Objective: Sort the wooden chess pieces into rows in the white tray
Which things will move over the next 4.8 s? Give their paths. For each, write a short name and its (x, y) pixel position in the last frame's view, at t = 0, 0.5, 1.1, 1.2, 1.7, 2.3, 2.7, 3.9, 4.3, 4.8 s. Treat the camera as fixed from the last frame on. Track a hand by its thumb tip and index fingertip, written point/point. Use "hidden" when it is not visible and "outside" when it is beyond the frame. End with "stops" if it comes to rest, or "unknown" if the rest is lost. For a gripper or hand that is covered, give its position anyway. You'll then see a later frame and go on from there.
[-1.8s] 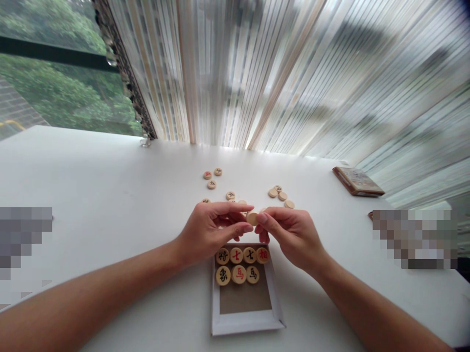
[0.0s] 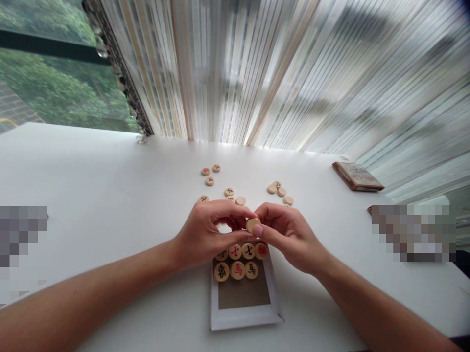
wooden chess piece with black horse character: (253, 226) (253, 223) (248, 221) (249, 221) (256, 231) (260, 264) (256, 272) (253, 269) stops
left hand: (257, 238)/(258, 222) (256, 237)/(257, 219) (246, 222)/(249, 223) (245, 223)/(250, 224) (239, 223)/(250, 223) (230, 211)/(244, 211) (229, 212)/(244, 211) (229, 211)/(244, 211) (226, 201)/(234, 200) (211, 180)/(217, 180)
right hand: (245, 235)/(253, 231) (250, 232)/(254, 230) (252, 226)/(247, 218) (250, 229)/(246, 219) (255, 241)/(255, 234) (261, 274)/(266, 266) (257, 277)/(258, 273) (265, 268)/(271, 262) (279, 216)/(288, 226) (281, 207)/(287, 217)

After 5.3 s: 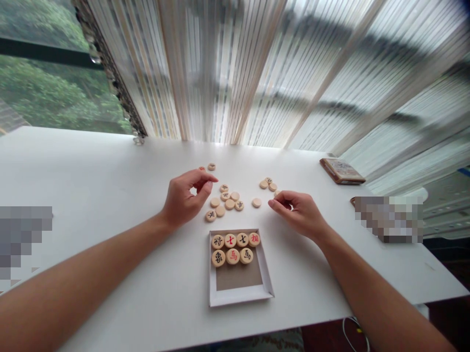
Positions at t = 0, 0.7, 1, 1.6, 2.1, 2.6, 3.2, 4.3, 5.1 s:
left hand: (211, 183)/(216, 184) (211, 183)/(216, 184) (211, 182)/(216, 183) (210, 182)/(215, 182) (209, 183)/(215, 183) (210, 183)/(215, 183) (210, 182)/(215, 183) (206, 179)/(212, 178) (192, 168)/(197, 167)
right hand: (269, 201)/(276, 211) (268, 195)/(273, 206) (262, 171)/(264, 182) (264, 179)/(257, 183) (272, 176)/(262, 178) (274, 175)/(263, 177) (274, 175)/(263, 178) (250, 201)/(234, 198) (242, 201)/(238, 197)

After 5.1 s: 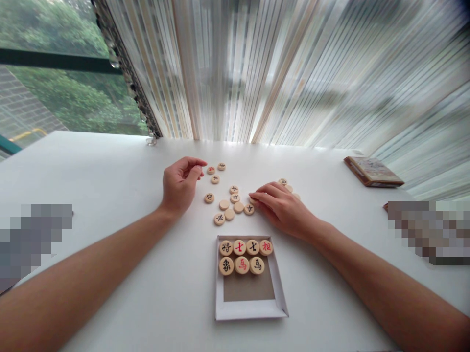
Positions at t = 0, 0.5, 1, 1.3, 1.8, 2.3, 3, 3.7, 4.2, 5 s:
wooden chess piece with red cannon character: (270, 206) (270, 206) (270, 206) (270, 206) (268, 206) (268, 205) (267, 206) (257, 218) (258, 214) (259, 216)
left hand: (201, 168)/(206, 167) (208, 175)/(215, 175) (227, 201)/(231, 202) (223, 202)/(231, 205) (218, 210)/(230, 211) (228, 205)/(232, 205) (229, 194)/(231, 196) (261, 216)/(263, 214) stops
right hand: (254, 203)/(249, 200) (260, 199)/(252, 199) (260, 199)/(250, 197) (288, 177)/(280, 177) (268, 212)/(265, 209) (270, 204)/(271, 210) (271, 202)/(276, 213) (260, 216)/(265, 229) stops

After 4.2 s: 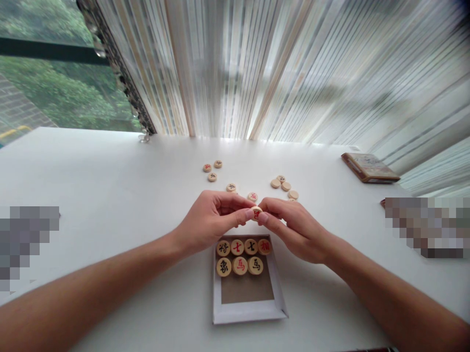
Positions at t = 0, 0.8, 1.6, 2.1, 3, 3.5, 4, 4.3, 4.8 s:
left hand: (261, 215)/(261, 211) (261, 216)/(263, 210) (268, 218)/(264, 209) (264, 216)/(266, 212) (267, 219)/(262, 207) (268, 225)/(265, 210) (271, 225)/(264, 204) (272, 224)/(267, 206) (265, 214)/(263, 205)
right hand: (257, 215)/(264, 229) (260, 215)/(262, 230) (250, 221)/(257, 215) (253, 216)/(256, 219) (252, 221)/(255, 218) (253, 225)/(256, 217) (253, 226)/(255, 210) (253, 232)/(255, 214) (257, 223)/(261, 216)

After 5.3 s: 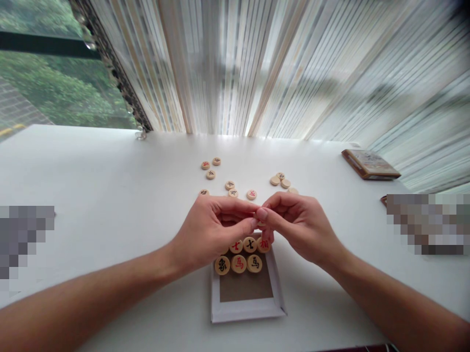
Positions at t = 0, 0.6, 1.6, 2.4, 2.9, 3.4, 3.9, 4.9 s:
left hand: (263, 222)/(275, 213) (264, 213)/(263, 202) (268, 221)/(267, 205) (268, 222)/(267, 204) (265, 219)/(257, 198) (265, 220)/(262, 199) (267, 224)/(265, 202) (268, 227)/(270, 205)
right hand: (251, 221)/(260, 223) (253, 223)/(257, 212) (252, 228)/(256, 217) (255, 217)/(258, 214) (254, 222)/(256, 205) (256, 221)/(257, 203) (261, 215)/(259, 203) (256, 216)/(265, 229)

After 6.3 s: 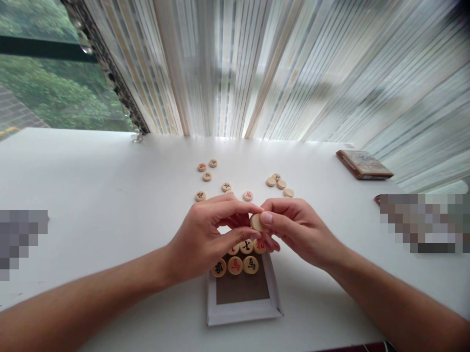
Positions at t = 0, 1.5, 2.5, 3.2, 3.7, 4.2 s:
wooden chess piece with red cannon character: (258, 222) (268, 236) (266, 276) (264, 265) stops
left hand: (263, 234)/(268, 217) (232, 209)/(247, 206) (222, 204)/(236, 204) stops
right hand: (258, 217)/(264, 236) (269, 246)/(266, 241) (272, 280)/(261, 278) (273, 270)/(266, 275) (274, 270)/(262, 272) (271, 266)/(268, 271)

